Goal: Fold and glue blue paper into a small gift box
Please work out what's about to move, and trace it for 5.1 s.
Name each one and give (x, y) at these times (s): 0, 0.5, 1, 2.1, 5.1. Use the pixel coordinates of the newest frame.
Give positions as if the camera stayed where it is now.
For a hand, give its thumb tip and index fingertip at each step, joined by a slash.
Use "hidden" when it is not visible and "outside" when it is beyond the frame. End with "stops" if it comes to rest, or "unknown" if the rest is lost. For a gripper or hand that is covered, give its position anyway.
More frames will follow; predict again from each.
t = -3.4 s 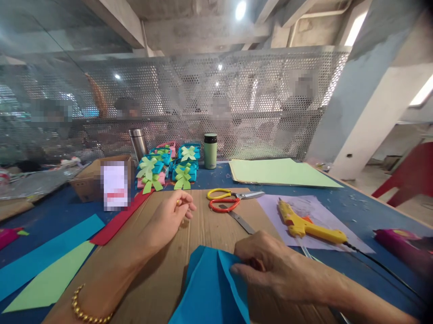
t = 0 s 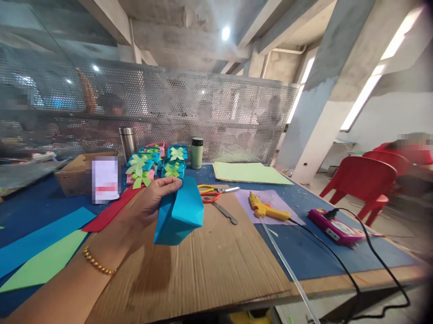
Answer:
folded blue paper box: (180, 212) (180, 211) (191, 237) (189, 248) (182, 256)
yellow hot glue gun: (265, 209) (265, 209) (265, 209) (261, 208) (243, 203)
left hand: (184, 183)/(181, 186) (185, 185)/(182, 188) (204, 204)/(201, 211) (204, 214)/(206, 218) (197, 225)/(187, 228)

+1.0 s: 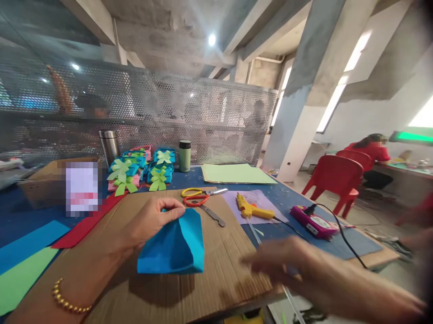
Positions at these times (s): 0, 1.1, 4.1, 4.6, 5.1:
folded blue paper box: (175, 245) (172, 258) (166, 266) (157, 260) (154, 256)
yellow hot glue gun: (251, 209) (247, 208) (227, 205) (226, 212) (226, 211)
left hand: (188, 209)/(186, 216) (188, 219)/(191, 223) (182, 230)/(172, 235) (172, 234)/(168, 233) (164, 237)/(179, 218)
right hand: (262, 243)/(246, 247) (252, 214)/(252, 212) (229, 219)/(224, 227) (230, 224)/(224, 231) unknown

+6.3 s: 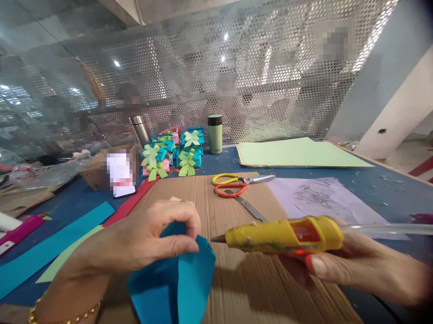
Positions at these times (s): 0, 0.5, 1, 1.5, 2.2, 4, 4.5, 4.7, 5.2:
folded blue paper box: (175, 283) (183, 277) (184, 282) (184, 282) (184, 283) (168, 273) (176, 271) (180, 269) (180, 274)
yellow hot glue gun: (288, 237) (282, 241) (282, 250) (282, 247) (287, 242) (300, 193) (303, 200) (303, 201) (316, 207)
left hand: (197, 245)/(187, 247) (202, 243)/(195, 247) (201, 250)/(197, 259) (197, 250)/(194, 259) (198, 246)/(193, 259) (194, 227)/(208, 211) (199, 220)/(208, 209) (200, 221)/(210, 212) (203, 193)/(208, 202)
right hand: (305, 271)/(287, 275) (300, 269)/(269, 261) (297, 278)/(270, 272) (297, 276)/(273, 273) (299, 271)/(271, 264) (300, 213)/(292, 224) unknown

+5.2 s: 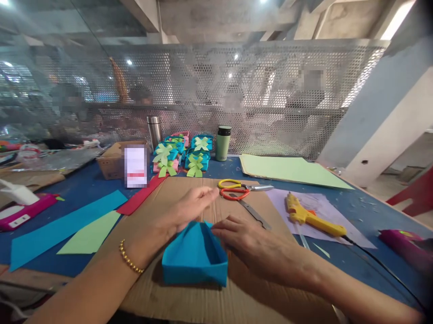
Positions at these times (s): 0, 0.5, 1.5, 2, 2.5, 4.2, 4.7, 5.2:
folded blue paper box: (196, 256) (198, 254) (204, 254) (205, 257) (204, 252) (201, 255) (204, 262) (203, 256)
left hand: (218, 190)/(220, 200) (186, 233)/(194, 241) (194, 237)/(192, 238) (194, 237)/(197, 234) (197, 237)/(204, 238) (199, 235)/(199, 246) (198, 235)/(200, 243) (195, 227)/(201, 211)
right hand: (230, 244)/(211, 247) (223, 252)/(210, 249) (222, 248)/(199, 242) (210, 242)/(208, 242) (216, 239)/(205, 240) (258, 256)/(251, 257) (217, 237)/(220, 235) (213, 223)/(219, 225)

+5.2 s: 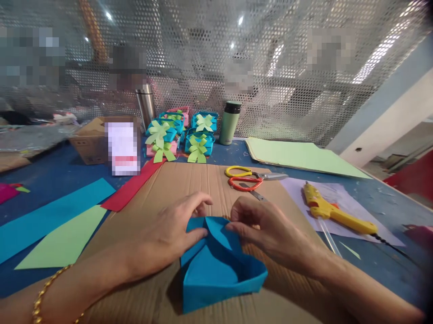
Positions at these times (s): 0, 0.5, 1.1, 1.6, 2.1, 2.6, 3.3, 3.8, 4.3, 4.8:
folded blue paper box: (218, 266) (215, 264) (215, 262) (179, 229) (196, 248) (231, 286) (232, 239) (229, 245) (231, 245) (234, 248)
left hand: (205, 228)/(212, 208) (217, 211)/(213, 224) (214, 213)/(209, 230) (170, 198)/(173, 201) unknown
right hand: (228, 223)/(236, 226) (232, 219)/(238, 225) (223, 226)/(231, 238) (247, 192)/(230, 208) (237, 209)/(231, 226) (245, 206)/(246, 230) (236, 208)/(250, 215) (232, 218)/(243, 221) (235, 219)/(242, 222) (235, 218)/(238, 222)

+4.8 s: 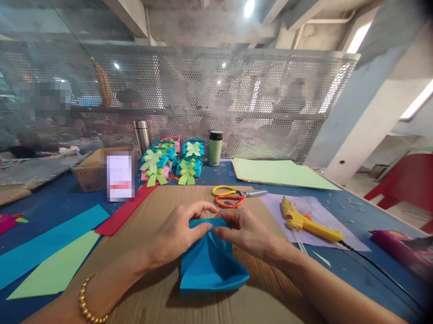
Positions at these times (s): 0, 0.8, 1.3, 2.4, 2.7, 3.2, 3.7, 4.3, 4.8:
folded blue paper box: (212, 260) (210, 262) (213, 256) (222, 244) (224, 241) (223, 242) (223, 247) (226, 243) (227, 247)
left hand: (212, 225)/(218, 213) (211, 226)/(214, 207) (198, 194)/(209, 210) (209, 212)/(209, 217) (210, 212)/(209, 214) (207, 213)/(209, 211) (210, 215)/(205, 221) (209, 213)/(205, 208) (206, 215)/(203, 216)
right hand: (212, 232)/(216, 237) (205, 238)/(209, 234) (212, 234)/(216, 230) (217, 222)/(221, 218) (216, 218)/(221, 214) (219, 219)/(221, 214) (218, 219)/(222, 217) (220, 216)/(218, 211) (219, 217)/(219, 215)

